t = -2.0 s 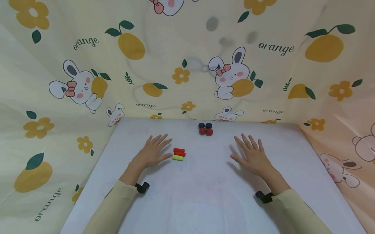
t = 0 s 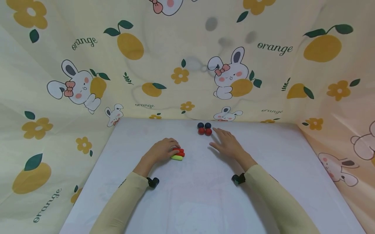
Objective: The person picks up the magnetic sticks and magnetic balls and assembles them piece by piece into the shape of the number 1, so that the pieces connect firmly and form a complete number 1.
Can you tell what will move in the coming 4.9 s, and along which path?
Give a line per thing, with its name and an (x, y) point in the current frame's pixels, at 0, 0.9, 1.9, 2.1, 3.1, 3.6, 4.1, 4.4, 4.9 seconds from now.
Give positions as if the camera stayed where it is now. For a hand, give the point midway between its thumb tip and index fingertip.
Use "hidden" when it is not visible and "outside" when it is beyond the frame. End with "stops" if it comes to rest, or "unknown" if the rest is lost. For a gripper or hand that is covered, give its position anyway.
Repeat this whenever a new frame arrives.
red magnetic stick: (180, 150) (180, 150) (179, 150) (179, 150) (185, 148) (189, 151) (195, 154) (197, 156) (201, 160)
left hand: (182, 151) (182, 151) (181, 150) (181, 150) (188, 149) (193, 151) (198, 153) (200, 155) (205, 158)

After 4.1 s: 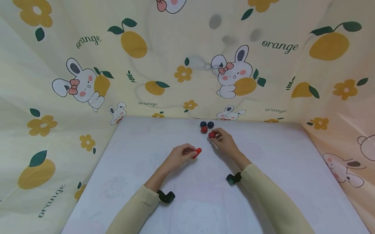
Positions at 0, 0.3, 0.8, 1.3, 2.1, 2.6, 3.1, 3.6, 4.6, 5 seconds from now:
red magnetic stick: (197, 153) (199, 155) (203, 159) (206, 160) (208, 158) (208, 158) (208, 157) (208, 156) (210, 156) (212, 155)
red magnetic ball: (212, 135) (213, 136) (213, 138) (212, 140) (211, 143) (210, 145) (209, 146) (209, 147) (210, 146) (212, 145)
left hand: (200, 152) (203, 154) (207, 157) (209, 158) (211, 157) (211, 156) (211, 155) (211, 155) (211, 155) (207, 147)
right hand: (215, 135) (216, 136) (217, 138) (216, 140) (216, 144) (215, 145) (214, 146) (214, 147) (216, 145) (217, 145)

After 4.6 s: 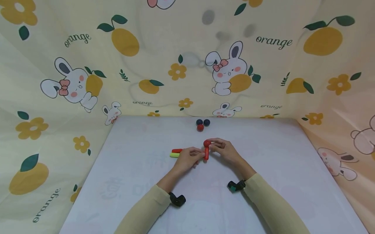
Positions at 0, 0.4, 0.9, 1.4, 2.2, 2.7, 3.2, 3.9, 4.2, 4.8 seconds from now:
red magnetic ball: (200, 128) (200, 128) (200, 128) (200, 128) (200, 128) (200, 128) (200, 129) (200, 131) (200, 133) (200, 140)
left hand: (207, 153) (204, 145) (203, 138) (202, 131) (203, 128) (205, 128) (204, 129) (204, 131) (204, 133) (203, 140)

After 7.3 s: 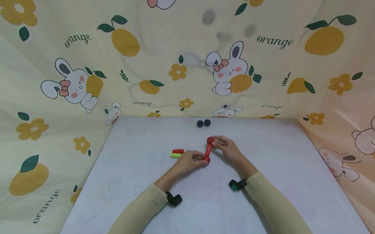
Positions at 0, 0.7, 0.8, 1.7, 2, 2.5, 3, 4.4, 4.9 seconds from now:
right hand: (215, 140) (215, 140) (215, 140) (214, 140) (216, 141) (215, 141) (216, 141) (216, 149) (214, 152)

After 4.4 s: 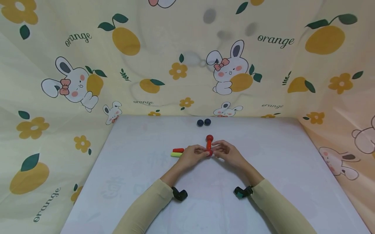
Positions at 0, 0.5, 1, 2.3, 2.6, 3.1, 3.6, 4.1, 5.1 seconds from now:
red magnetic stick: (179, 150) (179, 150) (179, 150) (179, 150) (179, 150) (179, 150) (179, 150) (182, 148) (196, 154)
left hand: (211, 152) (212, 152) (211, 152) (181, 143) (180, 144) (181, 147) (183, 150) (186, 148) (200, 153)

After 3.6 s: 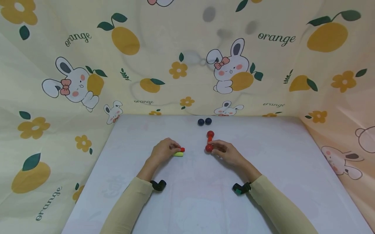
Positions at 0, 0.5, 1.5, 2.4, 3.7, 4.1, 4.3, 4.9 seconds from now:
red magnetic stick: (180, 150) (182, 148) (196, 153) (206, 159) (208, 158) stops
left hand: (184, 149) (186, 148) (201, 152) (209, 158) stops

